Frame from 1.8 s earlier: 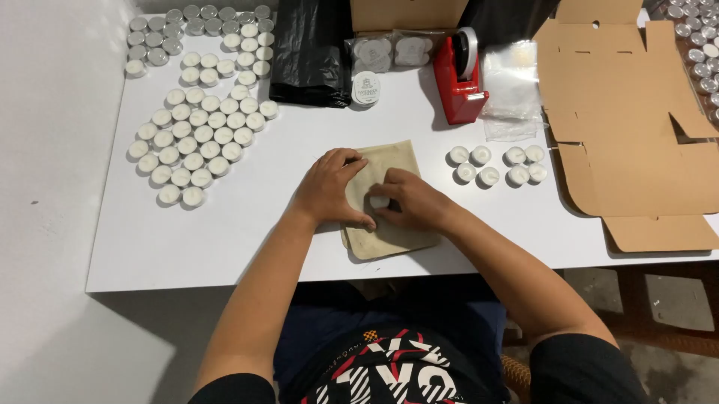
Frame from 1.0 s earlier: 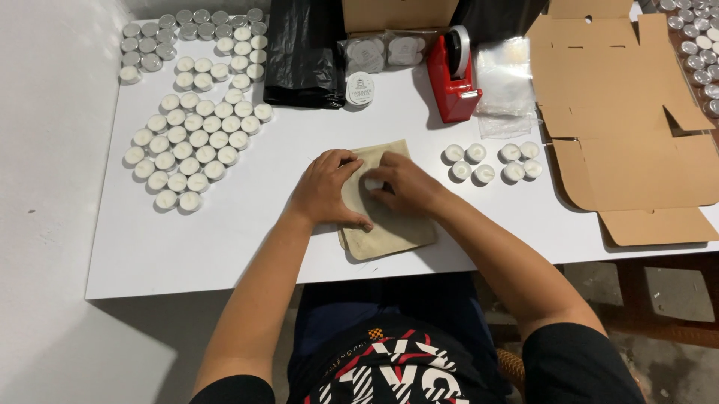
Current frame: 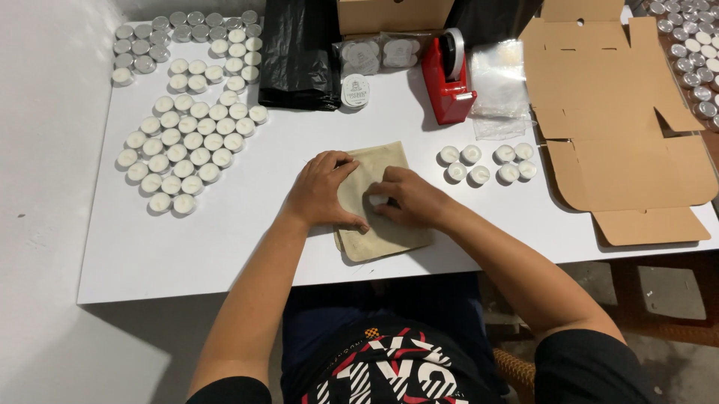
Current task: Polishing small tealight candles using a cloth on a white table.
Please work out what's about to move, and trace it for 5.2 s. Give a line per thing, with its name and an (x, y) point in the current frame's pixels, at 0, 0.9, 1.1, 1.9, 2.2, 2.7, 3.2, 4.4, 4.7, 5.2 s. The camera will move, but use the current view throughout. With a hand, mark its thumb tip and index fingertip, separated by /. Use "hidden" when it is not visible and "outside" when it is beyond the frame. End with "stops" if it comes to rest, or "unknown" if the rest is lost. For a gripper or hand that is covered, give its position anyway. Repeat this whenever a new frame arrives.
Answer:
white tealight candle: (377, 200) (367, 198) (370, 187) (367, 182) (368, 189) (369, 183) (368, 184) (367, 189) (370, 186) (371, 181)
right hand: (378, 209)/(370, 192) (368, 208)/(359, 189) (370, 197)/(369, 176) (370, 183)/(363, 173) (363, 194)/(365, 182) (366, 192)/(365, 175) (370, 184)/(367, 176) (367, 198)/(364, 179) (370, 194)/(365, 177) (373, 182)/(366, 171)

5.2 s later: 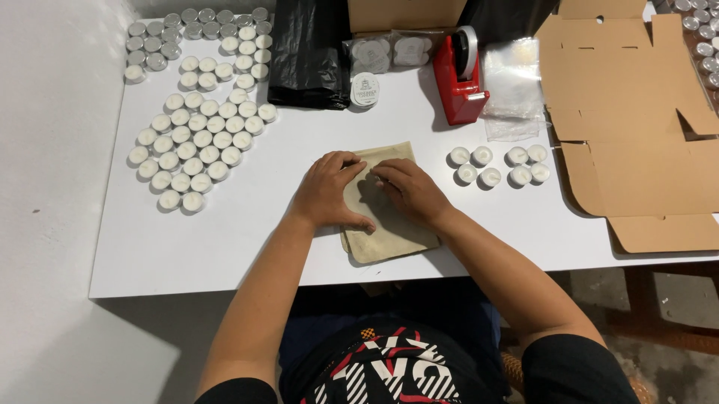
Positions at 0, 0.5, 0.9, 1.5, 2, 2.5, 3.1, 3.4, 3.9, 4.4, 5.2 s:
right hand: (381, 182)/(374, 171) (376, 189)/(374, 171) (381, 192)/(377, 172) (379, 197)/(380, 179) (378, 200)/(379, 180) (379, 195)/(378, 183) (379, 194)/(377, 178) (376, 198)/(376, 184) (376, 198)/(380, 187) (376, 201)/(380, 182) (377, 196)/(377, 181)

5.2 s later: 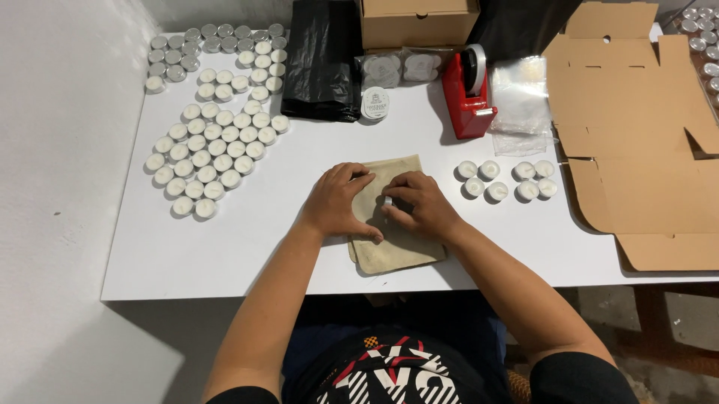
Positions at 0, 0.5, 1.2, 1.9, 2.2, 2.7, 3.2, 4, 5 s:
white tealight candle: (388, 202) (385, 208) (386, 208) (388, 204) (385, 199) (467, 221) (540, 206) stops
white tealight candle: (280, 123) (280, 123) (280, 123) (280, 123) (280, 123) (280, 123) (280, 123) (280, 123) (291, 134)
left hand: (384, 238)/(373, 177) (383, 238)/(373, 176) (383, 239)/(374, 178) (381, 239)/(373, 178) (383, 239)/(373, 179) (383, 239)/(373, 178) (384, 239)/(373, 177) (380, 206)/(370, 179) (326, 168)/(296, 140)
right hand: (384, 208)/(385, 193) (382, 215)/(384, 201) (381, 218)/(383, 200) (383, 211)/(384, 192) (383, 211)/(381, 190) (455, 229)/(456, 201) (526, 210)/(553, 205) (380, 242)/(383, 201) (378, 241)/(381, 199)

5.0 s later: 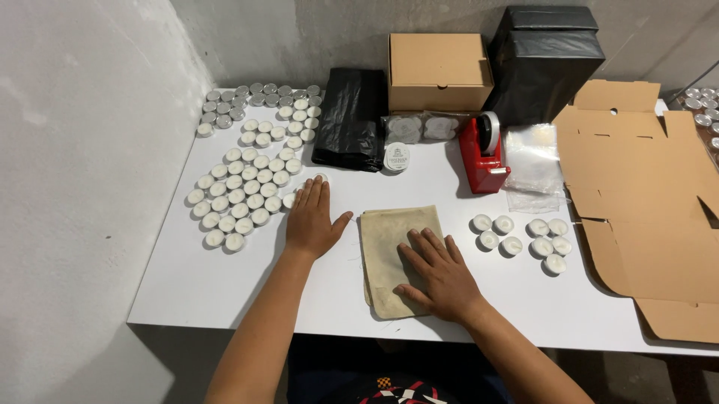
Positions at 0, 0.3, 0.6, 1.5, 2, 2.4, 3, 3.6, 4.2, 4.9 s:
white tealight candle: (321, 181) (331, 203) (336, 225) (337, 241) (335, 250) (337, 252) (338, 249) (406, 246) (402, 268) (397, 274)
white tealight candle: (306, 191) (313, 213) hidden hidden hidden hidden hidden hidden (314, 259) (314, 259)
white tealight candle: (291, 201) (299, 225) hidden hidden hidden hidden hidden hidden (302, 275) (302, 275)
left hand: (350, 213)/(325, 186) (364, 236)/(336, 207) (344, 249)/(328, 222) (335, 251)/(339, 237) (335, 259)/(337, 245) (338, 261)/(340, 248) (330, 261)/(328, 248) (337, 261)/(331, 253) (404, 306)/(387, 269) (404, 307)/(383, 269)
right hand: (396, 287)/(401, 246) (396, 287)/(400, 247) (396, 288)/(401, 247) (396, 288)/(400, 248) (396, 288)/(401, 248) (401, 289)/(400, 248) (337, 263)/(334, 239) (404, 256)/(401, 237) (402, 275)/(399, 257) (395, 287)/(392, 268)

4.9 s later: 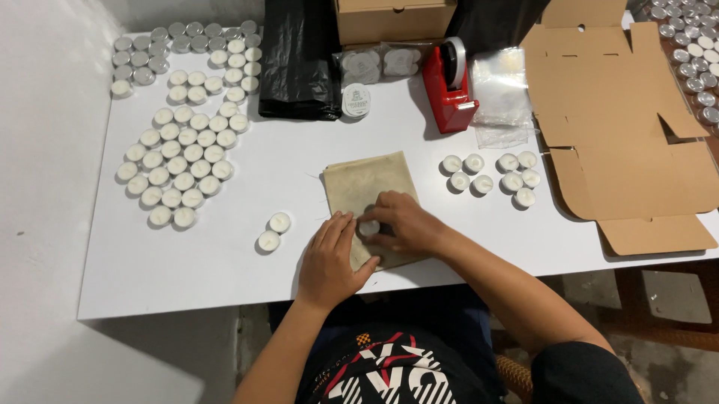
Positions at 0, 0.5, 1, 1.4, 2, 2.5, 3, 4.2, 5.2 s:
white tealight candle: (368, 227) (379, 193) (376, 184) (383, 185) (364, 205) (364, 215) (374, 217) (373, 188) (380, 184)
right hand: (368, 240)/(363, 221) (378, 203)/(376, 185) (376, 194)/(371, 176) (383, 195)/(378, 178) (364, 214)/(356, 196) (365, 224)/(355, 209) (376, 226)/(363, 210) (373, 197)/(366, 183) (378, 190)/(375, 174)

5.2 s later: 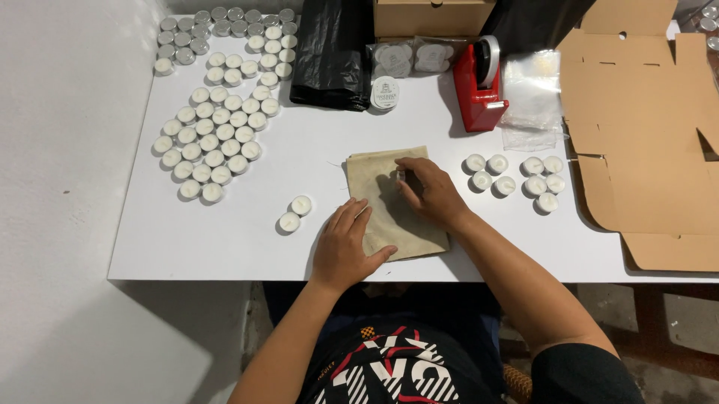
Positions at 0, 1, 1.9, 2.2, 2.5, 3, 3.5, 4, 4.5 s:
white tealight candle: (401, 176) (393, 195) (396, 185) (398, 184) (395, 189) (395, 196) (397, 192) stops
right hand: (399, 182)/(398, 167) (388, 200)/(390, 185) (396, 189)/(394, 174) (395, 194)/(396, 176) (394, 194)/(392, 173) (390, 202)/(393, 190) (389, 196)/(396, 185) (392, 193)/(392, 175) (389, 199)/(394, 179)

